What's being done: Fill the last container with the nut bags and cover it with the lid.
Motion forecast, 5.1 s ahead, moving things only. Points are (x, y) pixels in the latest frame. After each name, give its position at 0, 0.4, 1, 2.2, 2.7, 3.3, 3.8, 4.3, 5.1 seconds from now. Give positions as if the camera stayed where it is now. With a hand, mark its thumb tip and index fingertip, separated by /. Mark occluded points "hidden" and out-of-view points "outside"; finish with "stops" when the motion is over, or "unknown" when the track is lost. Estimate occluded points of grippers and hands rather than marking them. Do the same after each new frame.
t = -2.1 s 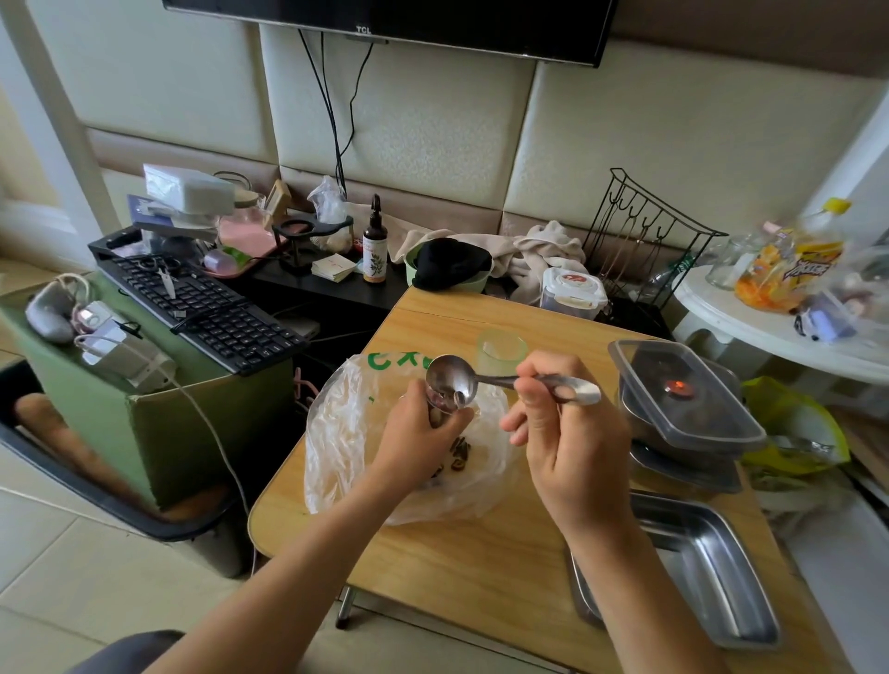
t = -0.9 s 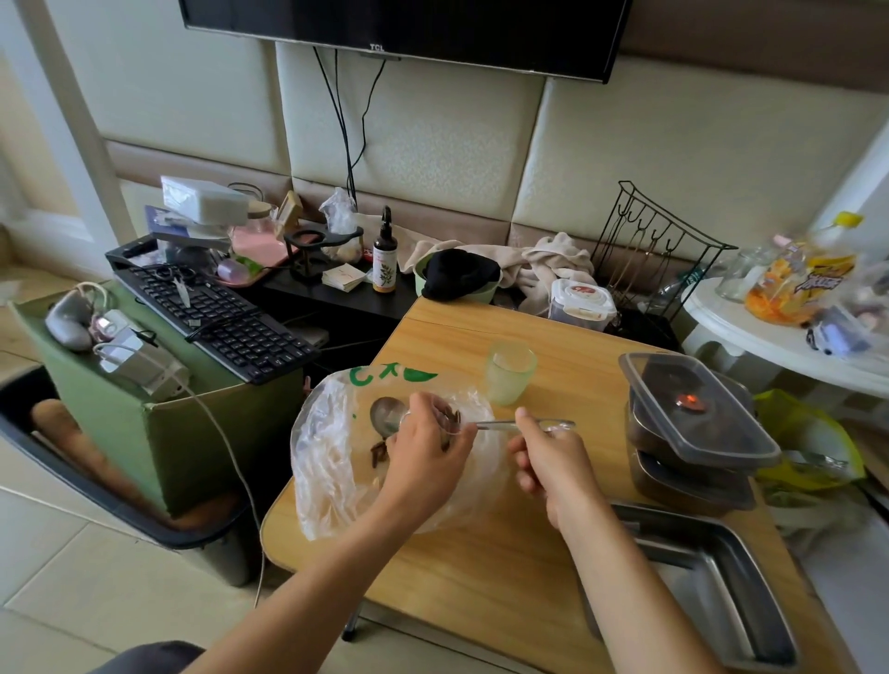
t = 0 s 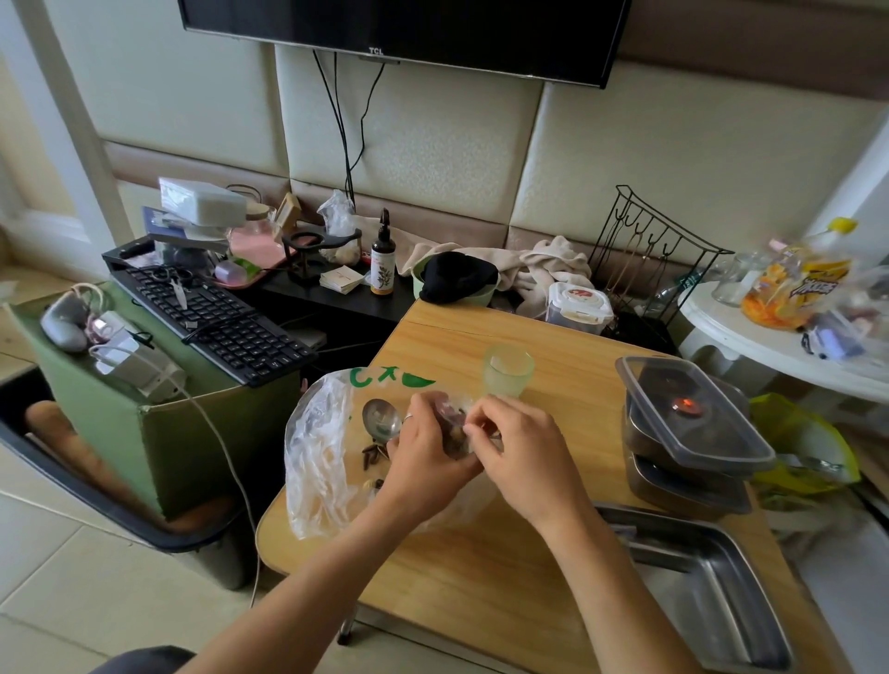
small zip bag of mixed nuts: (453, 428) (455, 427) (458, 452) (455, 449) (453, 452) (456, 441) stops
left hand: (497, 447)/(452, 407) (485, 449)/(467, 418) (473, 425)/(476, 422) (466, 421)/(468, 422) (471, 422)/(466, 420) (463, 397)/(471, 407) (464, 406)/(468, 414) stops
right hand: (471, 421)/(472, 430) (481, 422)/(481, 431) (487, 422)/(488, 427) (483, 414)/(481, 419) (480, 414)/(478, 419) (484, 403)/(483, 412) (482, 403)/(478, 408) (476, 402)/(470, 409) (481, 401)/(478, 406)

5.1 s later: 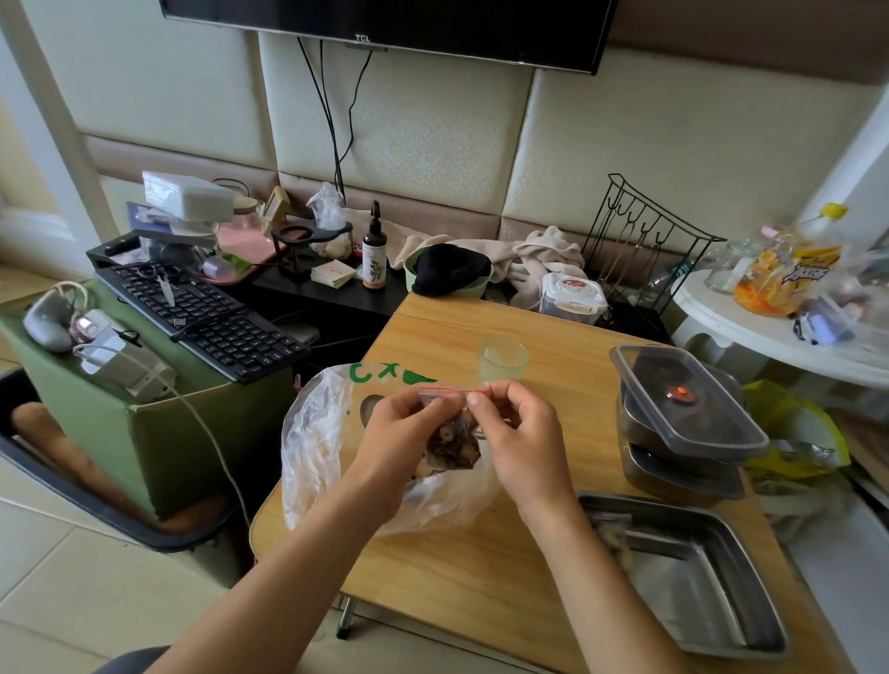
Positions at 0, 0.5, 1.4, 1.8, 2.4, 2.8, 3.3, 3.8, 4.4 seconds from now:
small zip bag of mixed nuts: (453, 436) (457, 445) (456, 449) (454, 444) (453, 441) (452, 444) (462, 446) (577, 508) (646, 557)
left hand: (455, 398)/(465, 403) (454, 416)/(458, 416) (451, 416)/(454, 420) (447, 411)/(449, 416) (454, 406)/(456, 413) (459, 411)/(460, 417) (469, 409)/(467, 417) (589, 521)/(563, 461) (629, 580)/(622, 509)
right hand: (476, 393)/(472, 398) (473, 412)/(476, 421) (466, 416)/(469, 422) (465, 410)/(467, 416) (472, 410)/(469, 411) (470, 412)/(471, 419) (489, 406)/(490, 419) (595, 459)/(597, 475) (689, 535)/(679, 539)

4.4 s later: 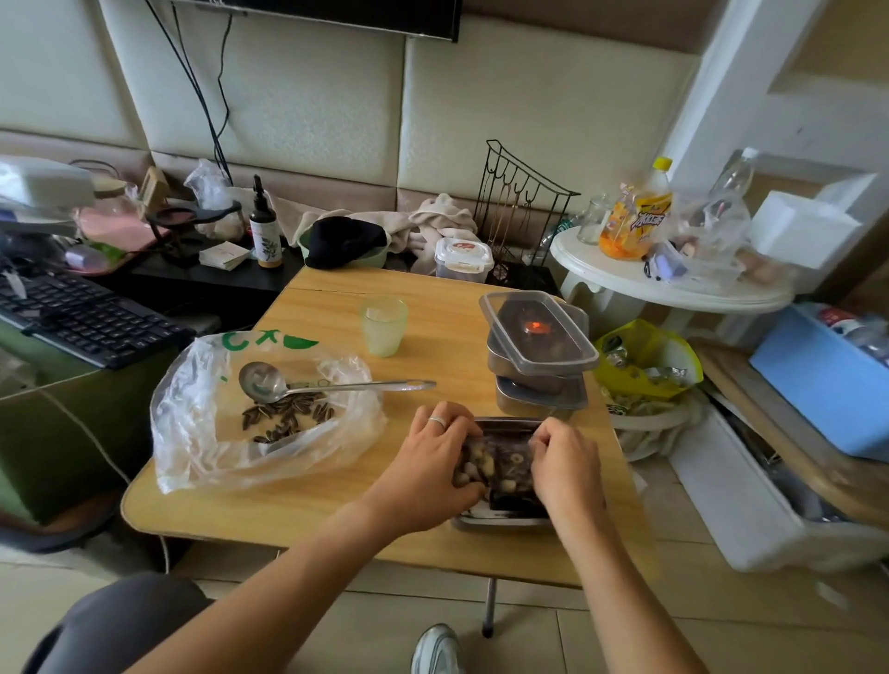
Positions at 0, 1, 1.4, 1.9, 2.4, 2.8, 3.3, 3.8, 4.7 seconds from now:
small clear zip bag: hidden hidden hidden (366, 319) (328, 312) (321, 362) (331, 356) (332, 365) (335, 371)
left hand: (486, 483)/(481, 427) (346, 373)/(356, 359) (329, 350)/(342, 343) (317, 352)/(332, 348) (322, 320)/(315, 297) (314, 348)/(319, 352) (325, 344)/(304, 335) (331, 350)/(334, 357) (325, 367)/(325, 373)
right hand: (543, 442)/(534, 446) (386, 320)/(381, 297) (372, 325)/(370, 309) (367, 307)/(368, 316) (344, 299)/(332, 296) (344, 348)/(343, 328) (352, 360)/(342, 363) (341, 358)/(336, 372) (350, 361)/(353, 360)

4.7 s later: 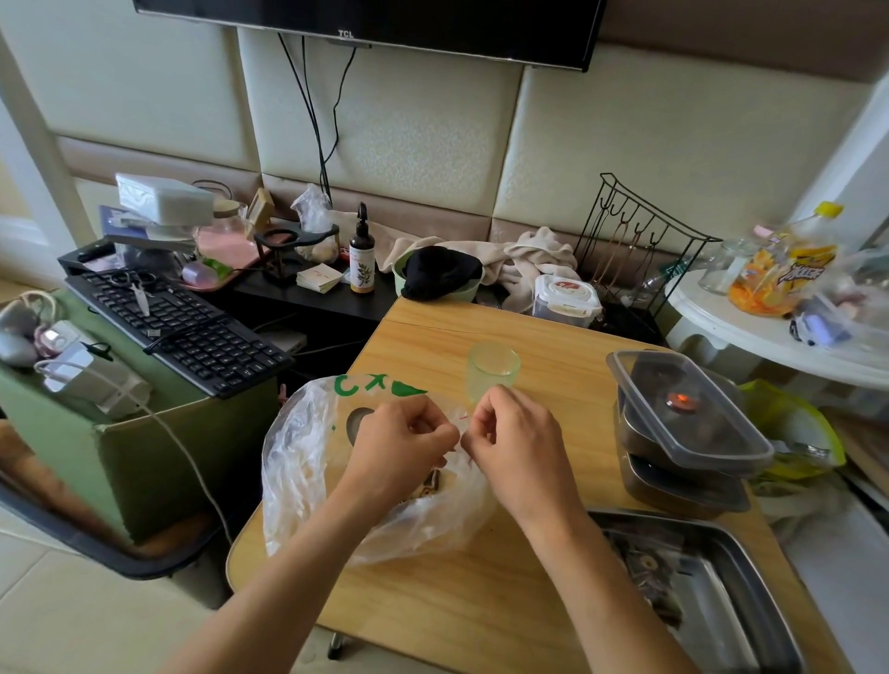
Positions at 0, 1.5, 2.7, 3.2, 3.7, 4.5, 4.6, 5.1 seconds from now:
metal spoon: (358, 422) (358, 422) (432, 419) (463, 408) (477, 424) (480, 411) (488, 418) (489, 422)
small clear zip bag: (457, 438) (449, 425) (317, 417) (352, 428) (353, 428) (300, 413) (300, 399) (327, 412)
white plastic bag with green print: (403, 493) (403, 493) (388, 480) (428, 495) (428, 506) (399, 464) (402, 460) (423, 471)
left hand: (445, 431)/(446, 439) (448, 450)/(423, 417) (349, 410)/(340, 414) (377, 412)/(364, 476) (383, 415)/(346, 460) (337, 401)/(328, 442) (329, 380)/(333, 407) (342, 420)/(314, 451)
right hand: (472, 426)/(480, 428) (477, 399)/(476, 412) (492, 394)/(491, 387) (504, 370)/(493, 396) (524, 379)/(511, 399) (536, 368)/(516, 380) (535, 367)/(518, 382) (517, 368)/(510, 383)

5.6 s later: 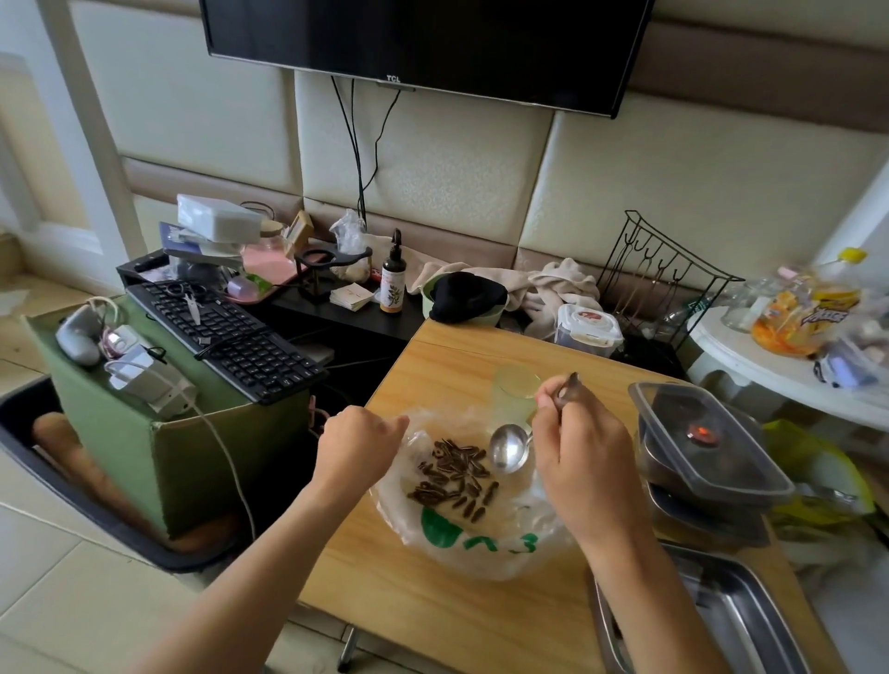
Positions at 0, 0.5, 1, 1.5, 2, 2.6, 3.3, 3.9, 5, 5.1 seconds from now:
metal spoon: (528, 435) (506, 436) (512, 445) (514, 439) (510, 438) (494, 437) (532, 444) (525, 446) (533, 427) (535, 420)
small clear zip bag: (387, 437) (409, 450) (416, 418) (420, 393) (369, 414) (389, 468) (439, 410) (403, 392) (432, 449) (432, 447)
white plastic bag with green print: (465, 491) (446, 492) (461, 491) (457, 483) (444, 484) (432, 476) (477, 462) (438, 478) stops
left hand: (396, 422)/(371, 449) (398, 423)/(368, 456) (402, 401)/(382, 440) (413, 373)/(396, 421) (357, 400)/(368, 439) (396, 487)/(408, 493) (442, 394)/(452, 439) (432, 384)/(407, 398) (447, 468)/(428, 452) (455, 466)/(428, 444)
right hand: (551, 397)/(539, 405) (524, 410)/(514, 417) (534, 412)/(523, 424) (550, 414)/(534, 423) (542, 410)/(528, 425) (521, 404)/(509, 422) (574, 418)/(556, 428) (571, 419)/(553, 428) (590, 400)/(567, 409) (597, 394)/(572, 402)

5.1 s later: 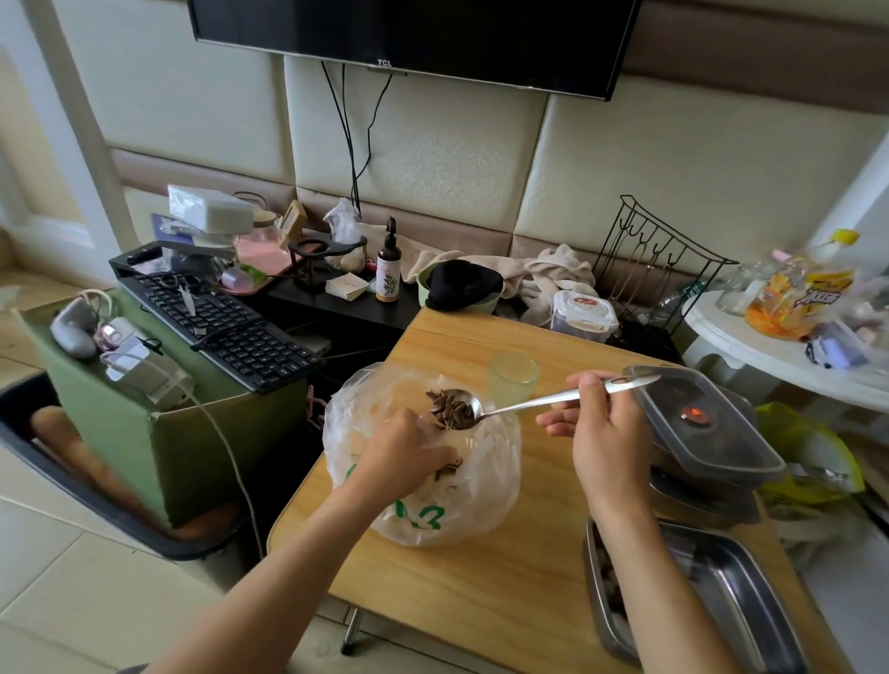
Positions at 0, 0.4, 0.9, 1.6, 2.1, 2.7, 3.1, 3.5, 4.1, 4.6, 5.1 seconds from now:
metal spoon: (531, 403) (515, 392) (494, 384) (485, 389) (483, 387) (522, 386) (517, 439) (500, 430) (495, 402) (510, 452) (506, 440)
small clear zip bag: (429, 432) (435, 415) (439, 406) (442, 410) (441, 414) (416, 398) (363, 398) (379, 389) hidden hidden hidden
white plastic bag with green print: (433, 461) (433, 461) (433, 461) (433, 461) (433, 461) (433, 461) (427, 481) (425, 476) (429, 471) (428, 460) (414, 453)
left hand: (452, 450)/(425, 429) (464, 431)/(433, 418) (467, 418)/(441, 406) (466, 417)/(436, 405) (468, 411)/(441, 407) (431, 383)/(411, 365) (356, 388)/(367, 390) (395, 392)/(385, 376) (373, 422)/(328, 437) (397, 392)/(329, 419) (352, 430)/(348, 429)
right hand: (592, 376)/(567, 384) (557, 371)/(539, 377) (521, 386)/(508, 380) (512, 394)/(500, 386) (510, 393)/(497, 388) (558, 374)/(548, 375) (547, 385)/(538, 395) (514, 400)/(504, 406) (520, 372)/(506, 378) (528, 385)/(516, 391) (538, 375)/(525, 384)

